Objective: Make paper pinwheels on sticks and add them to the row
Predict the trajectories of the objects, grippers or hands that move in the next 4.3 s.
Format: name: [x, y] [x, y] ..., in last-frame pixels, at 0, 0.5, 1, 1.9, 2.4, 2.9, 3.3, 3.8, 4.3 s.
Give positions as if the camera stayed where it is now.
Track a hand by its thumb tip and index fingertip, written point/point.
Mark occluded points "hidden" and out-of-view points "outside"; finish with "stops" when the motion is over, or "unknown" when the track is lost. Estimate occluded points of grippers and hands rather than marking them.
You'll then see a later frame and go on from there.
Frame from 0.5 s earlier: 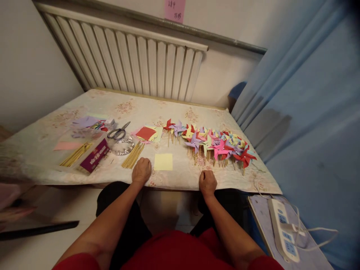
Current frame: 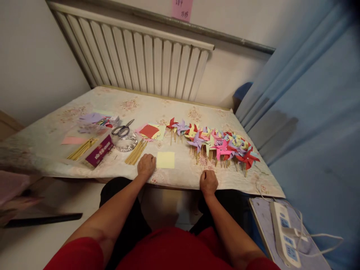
pale yellow slit paper square: [165, 160] [167, 160] [171, 164] [181, 180] [179, 181] [178, 181] [178, 181] [181, 179] [185, 175]
left hand: [155, 158]/[153, 160] [159, 158]/[157, 160] [167, 162]/[164, 163] [177, 171]/[173, 172] [173, 170]/[170, 174] [173, 168]/[169, 175] [170, 167]/[167, 176] [172, 168]/[175, 176] [176, 182]/[172, 185]
right hand: [205, 172]/[204, 173] [205, 173]/[203, 173] [198, 173]/[196, 175] [187, 177]/[185, 173] [185, 178]/[183, 174] [184, 179]/[183, 174] [184, 179]/[182, 176] [187, 176]/[188, 175] [191, 173]/[191, 171]

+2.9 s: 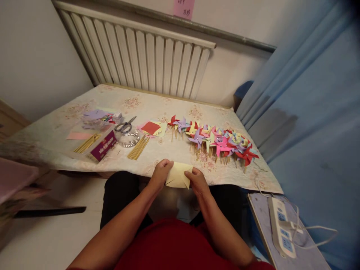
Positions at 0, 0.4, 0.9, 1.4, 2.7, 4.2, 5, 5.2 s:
pale yellow slit paper square: [179, 175] [179, 175] [182, 173] [185, 169] [176, 165] stops
left hand: [174, 162]/[170, 169] [171, 161]/[168, 169] [173, 161]/[176, 170] [177, 176]/[173, 178] [159, 172]/[163, 169] [161, 179]/[166, 173] [162, 176]/[166, 174] [167, 170]/[169, 164]
right hand: [185, 172]/[183, 168] [184, 173]/[183, 170] [188, 170]/[188, 169] [191, 167]/[191, 166] [189, 165]/[185, 161] [186, 169]/[181, 166] stops

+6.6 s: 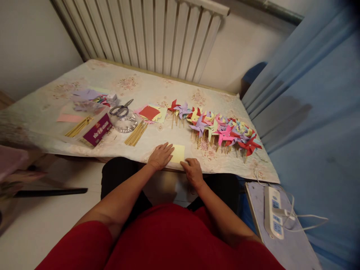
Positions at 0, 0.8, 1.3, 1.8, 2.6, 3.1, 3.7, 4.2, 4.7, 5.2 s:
right hand: [186, 166]/[181, 162] [186, 148]/[186, 149] [186, 147]/[186, 147] [184, 146]/[187, 147] [185, 146]/[187, 147] [190, 148]/[187, 147] [183, 152]/[179, 152] stops

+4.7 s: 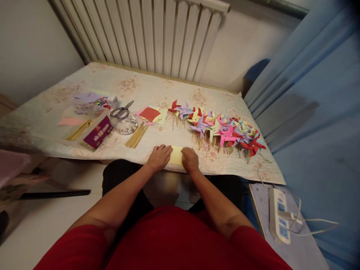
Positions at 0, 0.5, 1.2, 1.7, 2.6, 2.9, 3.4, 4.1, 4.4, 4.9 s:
pale yellow slit paper square: [175, 155] [175, 155] [176, 155] [177, 156] [171, 140] [168, 142] stops
left hand: [170, 156]/[174, 150] [162, 150]/[164, 141] [169, 151]/[166, 153] [165, 151]/[166, 153] [163, 140]/[161, 135] [156, 142]/[156, 137] [170, 152]/[169, 142] [171, 152]/[169, 140] [170, 153]/[166, 139] [165, 147]/[163, 138]
right hand: [185, 153]/[181, 153] [186, 153]/[181, 151] [188, 151]/[186, 147] [188, 151]/[186, 147] [191, 150]/[189, 145] [190, 150]/[189, 146] [189, 151]/[188, 146] [189, 151]/[187, 147] [189, 151]/[187, 147] [186, 151]/[184, 147]

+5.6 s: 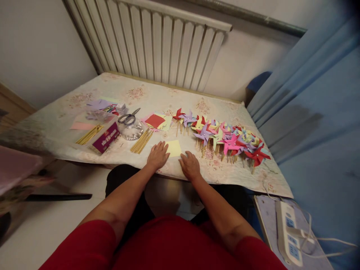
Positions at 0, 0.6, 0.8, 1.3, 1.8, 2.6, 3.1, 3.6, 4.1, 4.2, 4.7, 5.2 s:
left hand: [169, 153]/[168, 145] [169, 153]/[168, 145] [168, 153]/[168, 145] [164, 152]/[167, 146] [167, 155]/[167, 145] [166, 156]/[167, 147] [166, 156]/[168, 147] [166, 156]/[167, 147] [166, 156]/[167, 147] [166, 156]/[167, 147] [166, 154]/[166, 144] [160, 143]/[162, 140]
right hand: [180, 160]/[181, 155] [180, 160]/[181, 153] [180, 160]/[181, 154] [180, 160]/[181, 154] [180, 160]/[181, 154] [177, 148]/[177, 143] [176, 146]/[177, 142] [175, 147]/[175, 141] [176, 145]/[179, 140] [179, 144]/[181, 140] [184, 151]/[184, 147] [183, 152]/[183, 148]

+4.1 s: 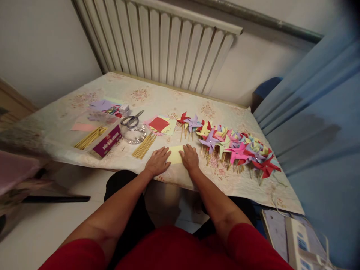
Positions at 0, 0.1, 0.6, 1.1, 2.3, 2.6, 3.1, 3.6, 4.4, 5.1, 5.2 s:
pale yellow slit paper square: [175, 154] [175, 155] [176, 155] [176, 155] [178, 153] [180, 152] [181, 153] [180, 151] [185, 153] stops
left hand: [170, 162]/[171, 152] [170, 162]/[171, 152] [169, 160]/[170, 150] [163, 148]/[166, 144] [174, 147]/[174, 138] [176, 147]/[176, 138] [175, 146]/[176, 140] [175, 150]/[178, 146] [175, 149]/[178, 142] [176, 153]/[180, 151] [177, 153]/[179, 152]
right hand: [181, 151]/[183, 146] [183, 150]/[185, 146] [189, 158]/[189, 154] [188, 159]/[188, 154] [186, 157]/[190, 152] [185, 154]/[186, 152] [183, 152]/[186, 153] [183, 152]/[185, 150] [183, 151]/[186, 147] stops

